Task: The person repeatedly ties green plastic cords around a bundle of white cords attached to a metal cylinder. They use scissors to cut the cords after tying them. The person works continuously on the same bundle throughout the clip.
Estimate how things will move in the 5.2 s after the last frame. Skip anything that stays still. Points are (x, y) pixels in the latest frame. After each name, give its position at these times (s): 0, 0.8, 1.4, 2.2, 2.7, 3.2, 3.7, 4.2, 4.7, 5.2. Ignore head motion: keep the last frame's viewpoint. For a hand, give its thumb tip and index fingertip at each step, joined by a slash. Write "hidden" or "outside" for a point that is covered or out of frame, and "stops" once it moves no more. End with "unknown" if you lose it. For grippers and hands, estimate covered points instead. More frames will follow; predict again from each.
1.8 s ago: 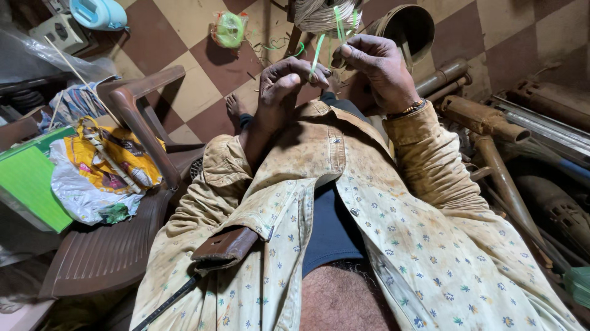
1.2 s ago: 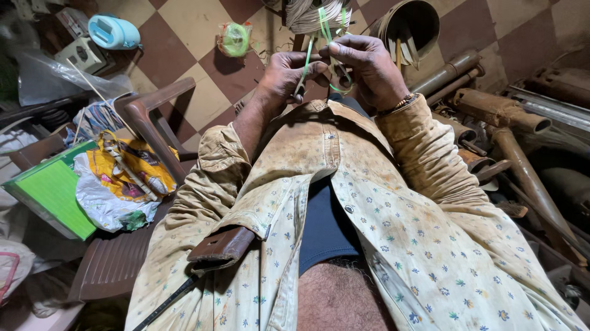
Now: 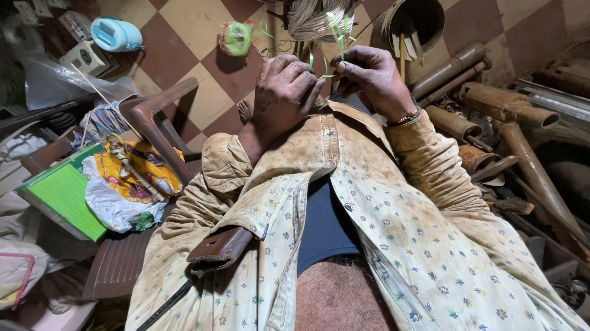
green plastic cord: (327, 57) (333, 59) (308, 47) (318, 55) (306, 53) (326, 58) (345, 60) (318, 45) (331, 29) (335, 50)
left hand: (322, 82)/(313, 79) (320, 106)/(310, 108) (299, 86)/(312, 89) (313, 78)/(312, 67) (300, 74)/(300, 70) (298, 75)/(299, 71) (301, 73)/(305, 65) (305, 63)/(304, 60) (319, 40)/(316, 44) (335, 18)/(330, 24)
right hand: (342, 65)/(337, 64) (341, 74)/(339, 74) (341, 68)/(336, 68) (327, 66)/(323, 67) (337, 66)/(342, 37) (369, 112)/(370, 107) (390, 145)/(378, 128) (325, 56)/(319, 59) (355, 31)/(356, 54) (343, 70)/(350, 90)

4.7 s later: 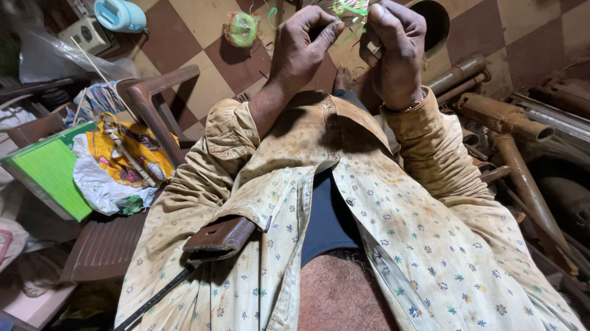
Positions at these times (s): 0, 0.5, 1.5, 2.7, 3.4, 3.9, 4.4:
green plastic cord: (352, 13) (354, 36) (343, 29) (338, 40) (344, 30) (332, 31) (344, 38)
left hand: (337, 25)/(334, 29) (358, 1)/(352, 8) (337, 50)/(339, 45) (328, 60)/(333, 58) (324, 64)/(347, 42) (332, 35)/(327, 21) (335, 60)/(336, 54)
right hand: (380, 14)/(377, 39) (358, 59)/(363, 81) outside/(364, 20) (346, 45)/(341, 44) (348, 70)/(345, 63) (343, 24)/(341, 16) (340, 64)/(340, 59)

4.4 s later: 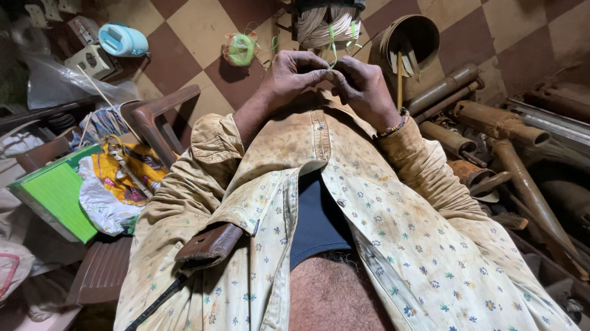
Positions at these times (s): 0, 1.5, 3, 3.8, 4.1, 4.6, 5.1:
green plastic cord: (333, 53) (325, 46) (328, 47) (351, 51) (322, 73) (330, 72) (327, 74)
left hand: (326, 74)/(327, 69) (293, 36)/(300, 48) (315, 42)/(309, 62) (346, 31)/(331, 51) (289, 48)/(300, 68) (305, 65)/(309, 67) (300, 67)/(304, 70)
right hand: (329, 78)/(330, 73) (332, 57)/(328, 50) (332, 97)/(336, 93) (330, 90)/(334, 84) (398, 70)/(383, 85) (384, 31)/(364, 43) (367, 30)/(387, 2)

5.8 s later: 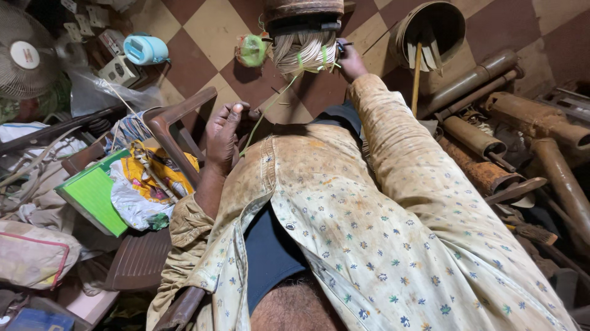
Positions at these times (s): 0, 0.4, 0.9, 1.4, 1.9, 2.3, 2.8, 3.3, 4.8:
green plastic cord: (269, 105) (263, 89) (222, 114) (201, 123) (192, 131) (178, 119) (191, 107) (216, 92) hidden
blue-handled scissors: (341, 46) (349, 38) (313, 117) (252, 141) (249, 139) (263, 125) (262, 109) (265, 98) (247, 96)
left hand: (238, 108)/(247, 108) (259, 97)/(259, 93) (257, 128)/(278, 115) (215, 140)/(233, 135) (205, 143)/(220, 139) (190, 134)/(199, 128) (178, 112)/(180, 111) (202, 97)/(207, 94) (211, 140)/(206, 134)
right hand: (322, 55)/(332, 30) (337, 50)/(345, 53) (293, 134)/(279, 112) (263, 139)/(255, 132) (262, 156)/(246, 149) (276, 157)/(251, 139) (260, 161)/(238, 138) (277, 149)/(249, 127) (236, 156)/(208, 124)

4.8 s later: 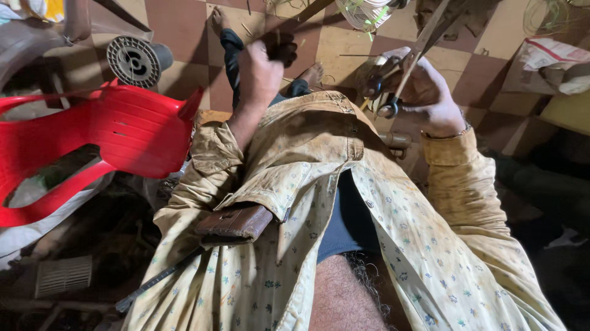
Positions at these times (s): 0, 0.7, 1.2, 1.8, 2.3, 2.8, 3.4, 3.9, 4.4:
green plastic cord: hidden (291, 41) (291, 60) (348, 76) (370, 50) (345, 48) (342, 73) (351, 45) hidden
blue-handled scissors: (410, 60) (302, 70) (316, 88) (409, 130) (321, 275) (214, 321) (256, 254) stops
left hand: (285, 47)/(286, 36) (316, 79)/(318, 73) (326, 98)/(320, 90) (350, 98)/(365, 57) (370, 67)/(383, 27) (358, 50)/(372, 53) (367, 25)/(365, 9) (353, 4)/outside (397, 43)/(424, 5)
right hand: (410, 116)/(399, 58) (335, 108)/(320, 80) (341, 114)/(332, 95) (426, 148)/(424, 131) outside/(365, 316) (303, 319)/(295, 300) (392, 101)/(401, 83) (391, 55)/(392, 47) (380, 59)/(371, 55)

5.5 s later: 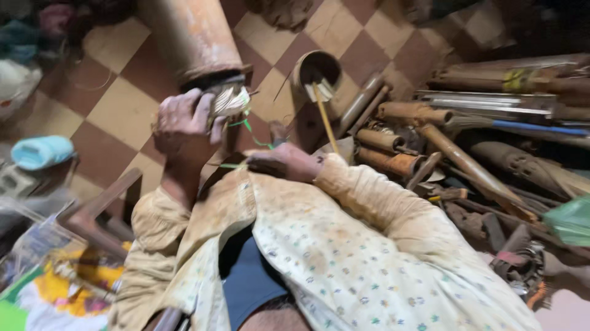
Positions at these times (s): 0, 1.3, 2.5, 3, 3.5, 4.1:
green plastic cord: (254, 140) (256, 146) (236, 147) (237, 153) (242, 152) (236, 140)
left hand: (224, 118)/(211, 94) (239, 163)/(238, 155) (223, 157)/(224, 148) (222, 151)/(209, 146) (223, 148)/(221, 137) (223, 149)/(223, 143)
right hand: (266, 164)/(258, 153) (272, 122)/(257, 133) (245, 154)/(232, 155) (246, 157)/(235, 157) (243, 147)/(240, 140) (240, 146)/(234, 140)

